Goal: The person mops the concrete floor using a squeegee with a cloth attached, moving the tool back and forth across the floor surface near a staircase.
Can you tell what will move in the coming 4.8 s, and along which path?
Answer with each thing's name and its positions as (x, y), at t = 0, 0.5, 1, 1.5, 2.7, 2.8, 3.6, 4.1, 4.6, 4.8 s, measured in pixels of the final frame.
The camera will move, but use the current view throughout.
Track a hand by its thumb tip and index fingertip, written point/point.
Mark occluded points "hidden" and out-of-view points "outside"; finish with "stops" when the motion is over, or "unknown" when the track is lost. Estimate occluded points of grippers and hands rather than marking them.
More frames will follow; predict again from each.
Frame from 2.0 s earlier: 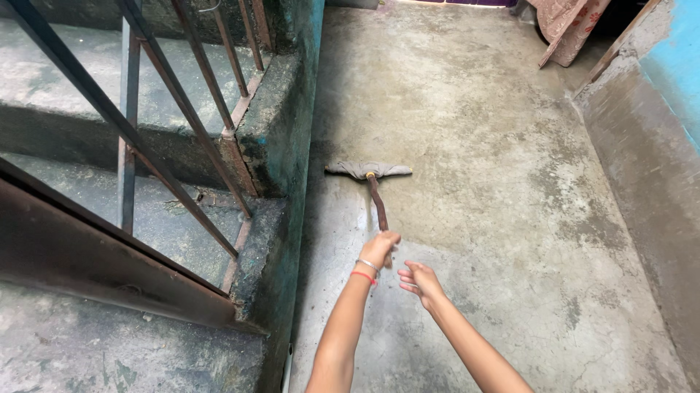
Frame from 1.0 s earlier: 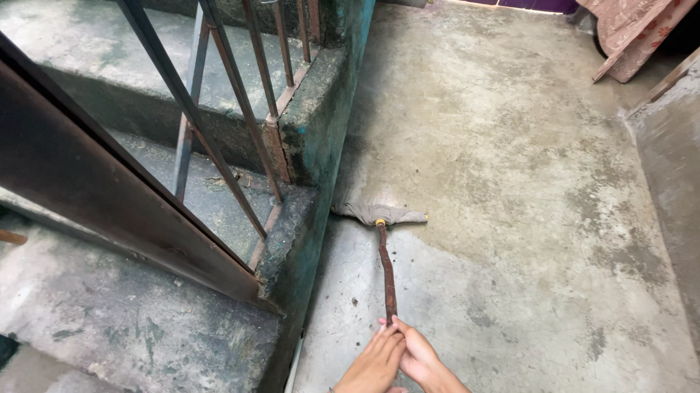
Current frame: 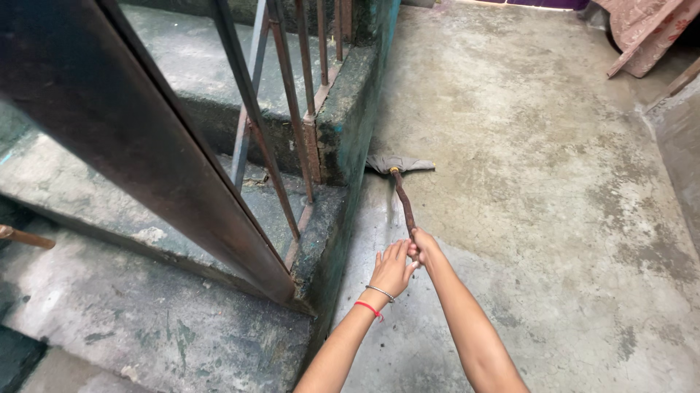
wooden-handled squeegee wrapped in grey cloth: (399, 189) (405, 236) (409, 269) (393, 208) (399, 229) (399, 237) (412, 312) (419, 233) (454, 306) (474, 339)
left hand: (415, 268)/(407, 241) (443, 361)/(425, 323) outside/(437, 371) (403, 302)/(396, 268) (405, 325)/(399, 302) (403, 337)/(400, 312) outside (419, 328)/(420, 295) outside outside
right hand: (410, 225)/(406, 232) (428, 314)/(428, 302) (441, 360)/(440, 345) (403, 253)/(410, 243) (386, 288)/(390, 286) (387, 298)/(392, 295) (391, 387)/outside (405, 283)/(408, 279) (426, 370)/(435, 368) outside

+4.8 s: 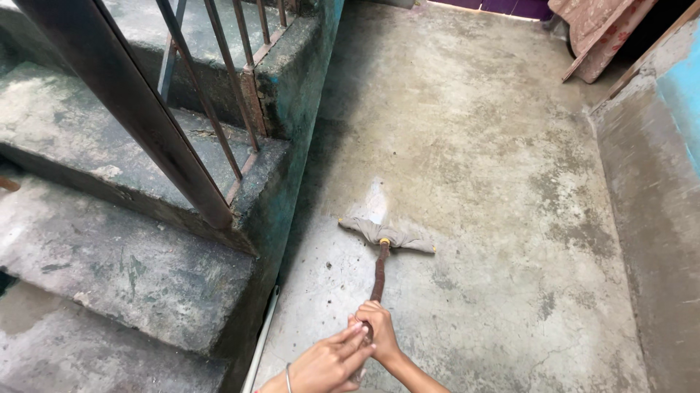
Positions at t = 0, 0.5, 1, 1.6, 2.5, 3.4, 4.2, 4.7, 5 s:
wooden-handled squeegee wrapped in grey cloth: (381, 263) (382, 236) (414, 196) (425, 260) (435, 221) (466, 271) (465, 274) (485, 228) (502, 256)
left hand: (352, 379)/(369, 345) (355, 339)/(370, 307) (409, 263)/(416, 244) (422, 369)/(429, 346) (415, 297)/(426, 276) (465, 380)/(475, 342) outside/(467, 357) (472, 290)/(484, 270) (490, 337)/(502, 308)
right hand: (349, 317)/(365, 326) (356, 279)/(365, 286) (409, 263)/(418, 249) (407, 305)/(419, 315) (435, 300)/(448, 278) (469, 340)/(470, 314) (459, 343)/(454, 318) (516, 351)/(529, 331) (522, 366)/(531, 343)

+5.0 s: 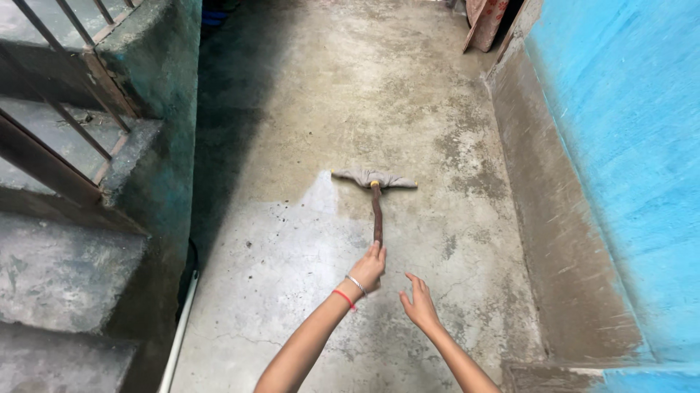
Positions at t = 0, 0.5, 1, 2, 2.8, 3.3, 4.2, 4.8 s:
wooden-handled squeegee wrapped in grey cloth: (376, 201) (378, 273) (379, 244) (400, 221) (403, 214) (407, 204) (405, 275) (427, 214)
left hand: (374, 273)/(381, 246) (369, 381)/(381, 340) (371, 346)/(383, 308) (391, 301)/(400, 271) (405, 290)/(410, 262) (407, 280)/(413, 249) outside/(394, 360) (426, 286)/(433, 257)
right hand: (400, 291)/(407, 271) (395, 309)/(390, 279) (390, 310)/(395, 286) (417, 274)/(421, 264) (412, 264)/(400, 266) (421, 287)/(425, 280) (384, 333)/(381, 326) (439, 269)/(425, 270)

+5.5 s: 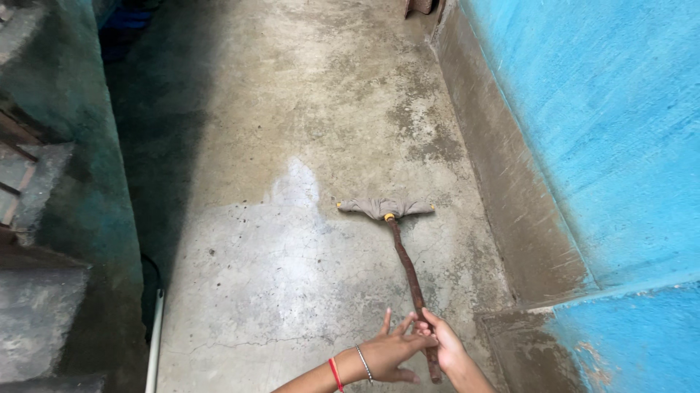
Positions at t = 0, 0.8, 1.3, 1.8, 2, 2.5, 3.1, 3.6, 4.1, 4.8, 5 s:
wooden-handled squeegee wrapped in grey cloth: (399, 247) (405, 207) (415, 261) (421, 203) (418, 191) (417, 201) (419, 249) (417, 208) (417, 185) (440, 243) (439, 242)
left hand: (416, 385)/(437, 343) (390, 342)/(395, 313) (422, 357)/(413, 323) (449, 306)/(434, 275) (423, 267)/(422, 242) (423, 278)/(423, 258) (438, 367)/(437, 336) (415, 295)/(421, 275) (420, 252)/(418, 238) (464, 333)/(486, 329) (462, 347)/(477, 337)
right hand: (424, 309)/(419, 317) (423, 261)/(427, 250) (436, 347)/(439, 331) (425, 250)/(423, 240) (415, 223)/(414, 218) (418, 237)/(422, 225) (429, 302)/(430, 292) (423, 252)/(419, 251) (429, 255)/(441, 239) (435, 294)/(446, 306) (438, 298)/(454, 313)

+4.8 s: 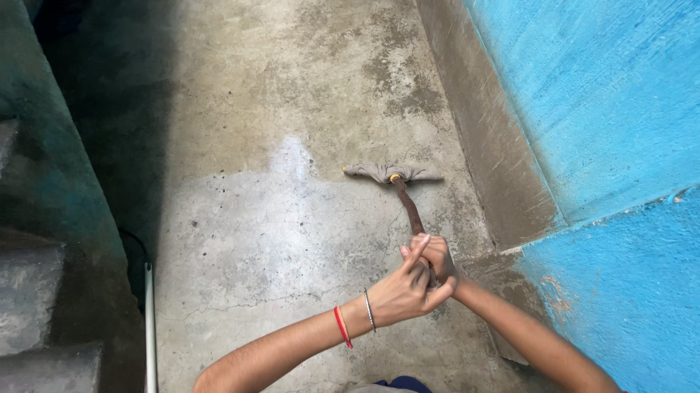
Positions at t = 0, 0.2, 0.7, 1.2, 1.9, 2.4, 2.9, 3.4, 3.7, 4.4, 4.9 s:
wooden-handled squeegee wrapped in grey cloth: (405, 199) (405, 198) (405, 150) (422, 210) (455, 209) (470, 210) (479, 259) (447, 207) (458, 254) (480, 277) (489, 284)
left hand: (428, 284)/(448, 279) (428, 298)/(442, 287) (420, 221)/(428, 209) (434, 300)/(451, 293) (484, 299)/(500, 283) (484, 299)/(488, 285) outside/(517, 384) (464, 294)/(471, 281) (469, 360)/(480, 345) (517, 391)/(530, 376) (528, 392)/(514, 350)
right hand: (404, 249)/(416, 260) (407, 253)/(423, 266) (405, 194)/(411, 193) (415, 260)/(424, 272) (457, 254)/(460, 265) (472, 261)/(472, 264) (491, 337)/(487, 336) (451, 256)/(452, 259) (458, 313)/(458, 311) (500, 338)/(496, 336) (491, 338)/(489, 333)

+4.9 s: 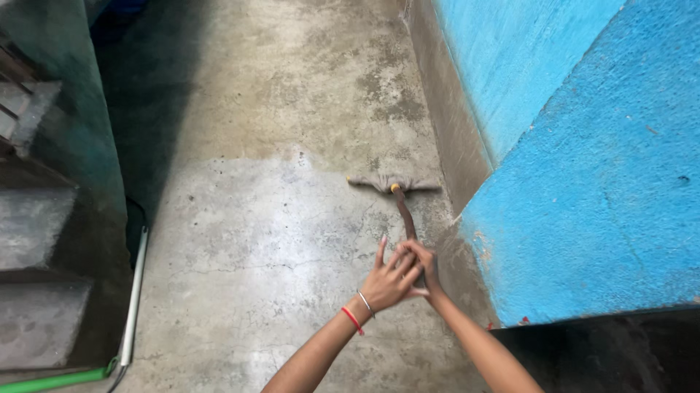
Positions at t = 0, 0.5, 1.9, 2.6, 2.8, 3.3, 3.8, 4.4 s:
wooden-handled squeegee wrapped in grey cloth: (402, 207) (396, 247) (428, 271) (415, 218) (410, 175) (405, 207) (379, 247) (348, 173)
left hand: (427, 293)/(418, 259) (434, 372)/(423, 352) (484, 388)/(454, 338) (454, 313)/(444, 288) (444, 242)/(438, 218) (443, 286)/(433, 254) (422, 362)/(410, 317) (356, 234)/(355, 211)
right hand: (403, 252)/(402, 249) (414, 313)/(416, 314) (440, 310)/(438, 312) (430, 266)/(427, 269) (424, 210)/(419, 205) (418, 241)/(413, 239) (388, 296)/(387, 296) (368, 236)/(366, 206)

